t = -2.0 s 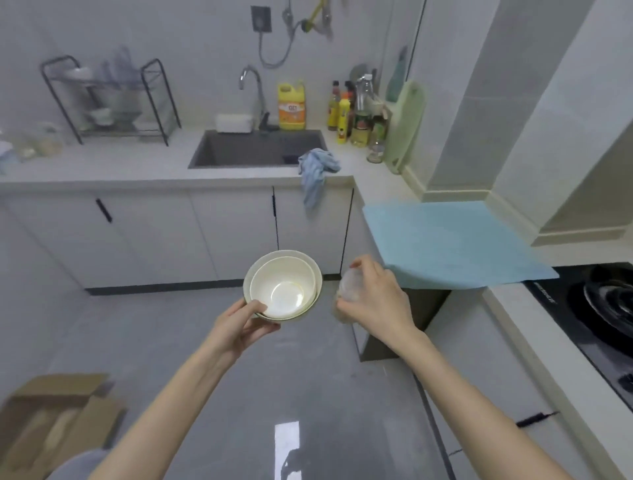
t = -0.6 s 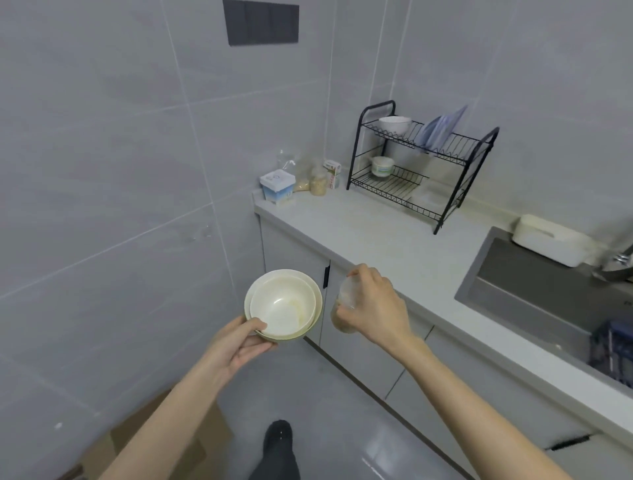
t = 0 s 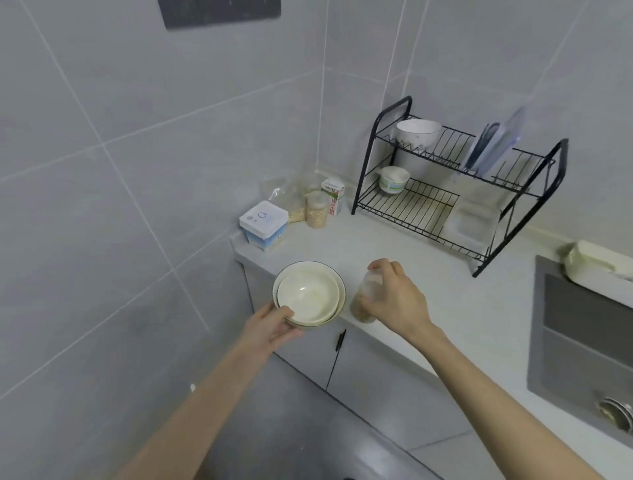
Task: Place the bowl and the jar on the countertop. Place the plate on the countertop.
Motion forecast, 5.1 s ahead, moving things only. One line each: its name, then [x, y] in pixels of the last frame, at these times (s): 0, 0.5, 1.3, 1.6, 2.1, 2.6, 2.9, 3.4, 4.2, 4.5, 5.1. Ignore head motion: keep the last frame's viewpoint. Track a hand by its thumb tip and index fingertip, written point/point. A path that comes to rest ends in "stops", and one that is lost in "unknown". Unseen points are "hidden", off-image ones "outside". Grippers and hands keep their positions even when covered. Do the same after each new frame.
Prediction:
stacked cream bowls: [309, 294] [308, 245] [310, 234] stops
small clear jar of beige food: [367, 297] [353, 236] [336, 212] stops
left hand: [294, 314]/[292, 303] [302, 254]/[292, 252] [304, 242]/[299, 237] [302, 241]/[299, 241] [309, 259]/[315, 260] [427, 318]/[438, 314] outside unknown
right hand: [363, 294]/[370, 266] [348, 233]/[354, 213] [333, 213]/[334, 196] [338, 207]/[339, 191] [360, 241]/[362, 222] [502, 366]/[516, 341] outside unknown

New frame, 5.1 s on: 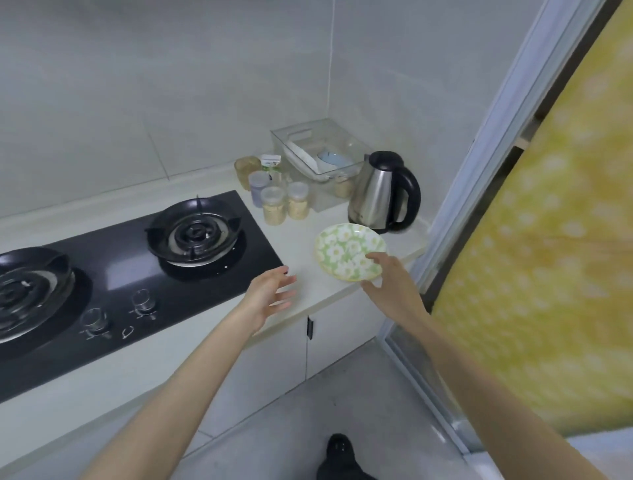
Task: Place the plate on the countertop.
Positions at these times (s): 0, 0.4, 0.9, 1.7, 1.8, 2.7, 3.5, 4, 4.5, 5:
green floral plate: [350, 251] [350, 252] [349, 258] [329, 264] [318, 270] hidden hidden hidden hidden hidden
left hand: [287, 276]/[289, 267] [310, 258]/[305, 252] [321, 250]/[321, 233] [301, 269]/[292, 252] [291, 278]/[279, 261] unknown
right hand: [364, 279]/[368, 254] [377, 263]/[380, 239] [384, 250]/[379, 238] [364, 244]/[355, 230] [355, 246]/[343, 232] unknown

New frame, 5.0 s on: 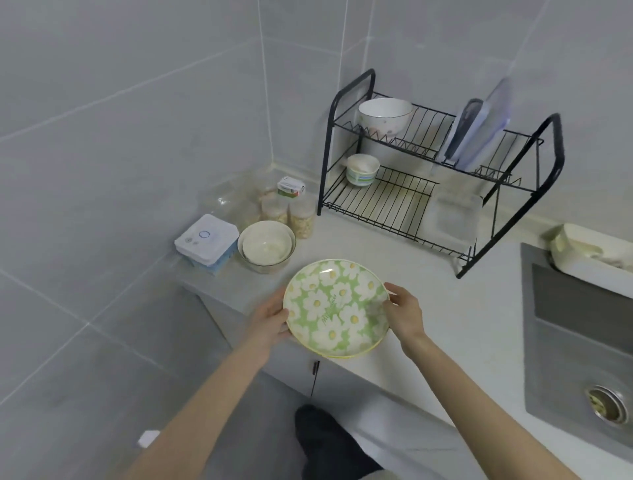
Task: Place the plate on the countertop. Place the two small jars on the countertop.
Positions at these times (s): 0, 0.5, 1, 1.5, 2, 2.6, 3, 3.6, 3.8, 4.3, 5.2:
green floral plate: [336, 308] [339, 263] [339, 249] stops
left hand: [292, 308]/[293, 290] [311, 271]/[309, 249] [316, 263]/[310, 247] [311, 286]/[311, 275] [385, 361]/[393, 344] outside unknown
right hand: [384, 305]/[381, 285] [374, 262]/[366, 249] [371, 244]/[370, 235] [385, 281]/[389, 263] [473, 408]/[486, 373] unknown

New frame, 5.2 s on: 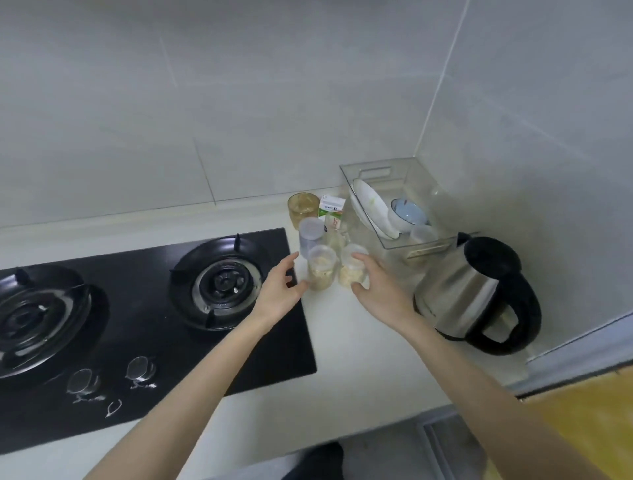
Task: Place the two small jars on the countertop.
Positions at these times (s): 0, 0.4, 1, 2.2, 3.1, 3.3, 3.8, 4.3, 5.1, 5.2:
small clear jar of beige food: [320, 267] [323, 262] [319, 267] outside hidden hidden hidden hidden hidden hidden
small clear jar of beige food: [352, 265] [349, 261] [344, 266] outside hidden hidden hidden hidden hidden hidden
left hand: [309, 281]/[297, 252] [334, 272]/[324, 241] [330, 278]/[319, 249] unknown
right hand: [354, 284]/[353, 255] [349, 268]/[342, 240] [348, 272]/[340, 248] unknown

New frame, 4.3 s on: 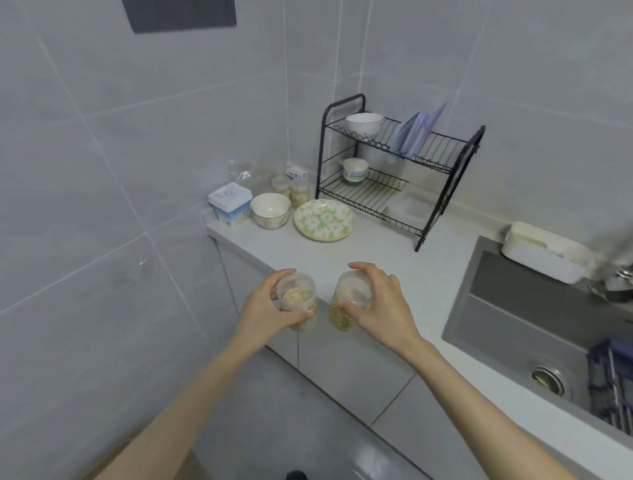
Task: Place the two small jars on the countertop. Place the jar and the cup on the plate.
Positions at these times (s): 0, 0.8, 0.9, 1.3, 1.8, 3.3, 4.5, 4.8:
small clear jar of beige food: [298, 301] [251, 222] [250, 220] [247, 215] [245, 209] hidden hidden hidden
small clear jar of beige food: [350, 299] [280, 220] [276, 220] [270, 222] [270, 217] hidden hidden hidden
left hand: [314, 316]/[298, 274] [263, 229]/[247, 212] [261, 227]/[246, 211] [258, 221]/[245, 204] [256, 210]/[248, 197] unknown
right hand: [340, 300]/[350, 264] [278, 228]/[274, 208] [275, 227]/[270, 209] [271, 230]/[264, 212] [281, 217]/[281, 201] unknown

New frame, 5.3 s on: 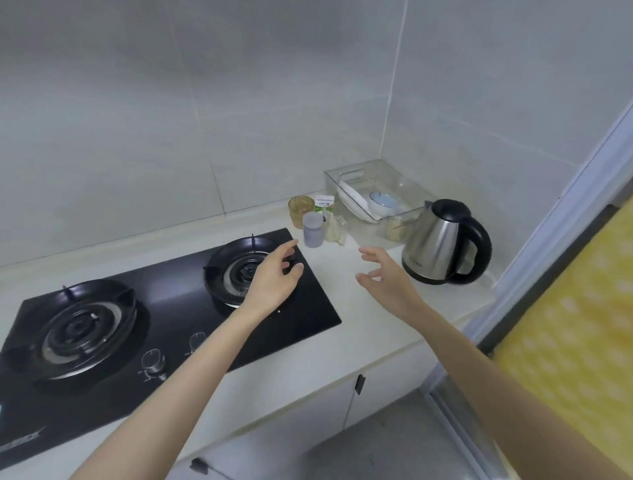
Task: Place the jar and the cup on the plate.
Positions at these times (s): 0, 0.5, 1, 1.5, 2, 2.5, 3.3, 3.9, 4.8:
small lavender-gray jar: [313, 229] [313, 229] [314, 227] [312, 226] [311, 243] [239, 370] hidden hidden hidden
clear glass mug: [334, 227] [334, 227] [334, 227] [334, 226] [341, 226] [281, 316] hidden hidden hidden
left hand: [300, 264]/[295, 238] [314, 227]/[307, 208] [321, 232]/[311, 212] [321, 230]/[309, 210] [326, 248]/[303, 220] [273, 372]/[220, 341] unknown
right hand: [358, 273]/[360, 249] [354, 223]/[352, 220] [341, 222]/[341, 225] [344, 227]/[341, 229] [362, 225]/[361, 233] [321, 310]/[325, 323] unknown

